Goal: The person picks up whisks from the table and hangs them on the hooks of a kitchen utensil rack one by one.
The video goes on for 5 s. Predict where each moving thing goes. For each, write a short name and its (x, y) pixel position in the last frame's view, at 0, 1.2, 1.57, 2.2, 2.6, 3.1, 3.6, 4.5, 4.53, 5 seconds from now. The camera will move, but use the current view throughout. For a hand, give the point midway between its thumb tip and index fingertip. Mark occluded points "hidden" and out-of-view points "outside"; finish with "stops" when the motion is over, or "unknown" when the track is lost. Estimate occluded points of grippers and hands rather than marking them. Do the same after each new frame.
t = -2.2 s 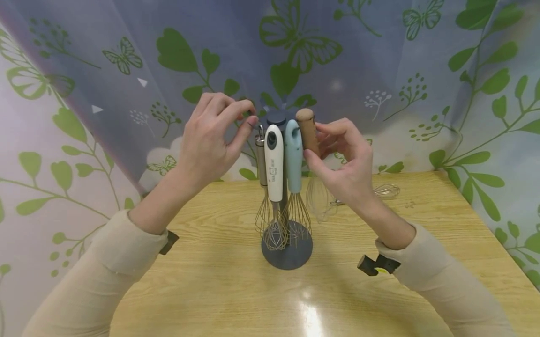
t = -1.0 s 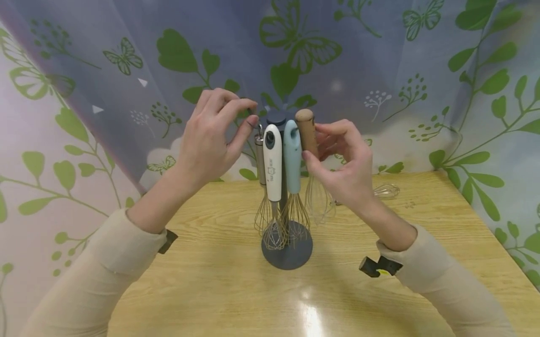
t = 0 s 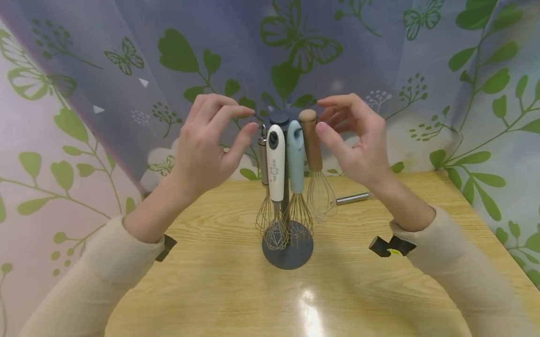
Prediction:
wooden-handled whisk: (315, 163) (314, 164) (314, 166) (310, 171) (305, 175) stops
right hand: (318, 118) (313, 113) (315, 116) (316, 119) (312, 124) (312, 125) (320, 133) (325, 163) (326, 164) (333, 173)

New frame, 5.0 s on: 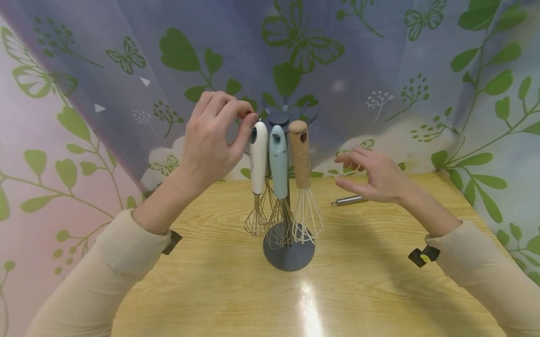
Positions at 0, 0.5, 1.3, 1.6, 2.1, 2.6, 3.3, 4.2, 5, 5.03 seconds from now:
right hand: (333, 173) (335, 183) (334, 191) (336, 192) (336, 194) (338, 198) (340, 202) stops

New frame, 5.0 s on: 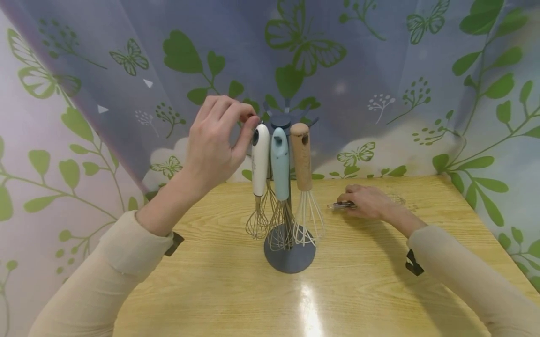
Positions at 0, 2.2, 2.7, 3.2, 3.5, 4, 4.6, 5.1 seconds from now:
small stainless steel whisk: (352, 204) (351, 192) (349, 187) (345, 186) (343, 183) (343, 177) (341, 172) (338, 165)
right hand: (338, 205) (334, 184) (335, 177) (333, 174) (333, 169) (334, 160) (332, 149) (329, 139)

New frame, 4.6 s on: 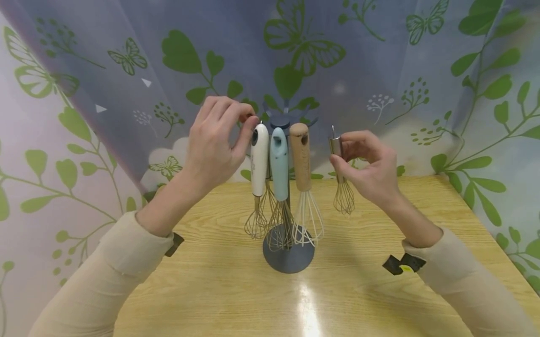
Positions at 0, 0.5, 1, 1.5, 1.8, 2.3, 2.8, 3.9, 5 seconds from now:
small stainless steel whisk: (340, 172) (337, 165) (333, 162) (329, 161) (329, 161) (326, 164) (322, 168) (313, 173) (311, 175)
right hand: (332, 149) (329, 139) (324, 138) (322, 139) (321, 140) (318, 144) (314, 148) (310, 152) unknown

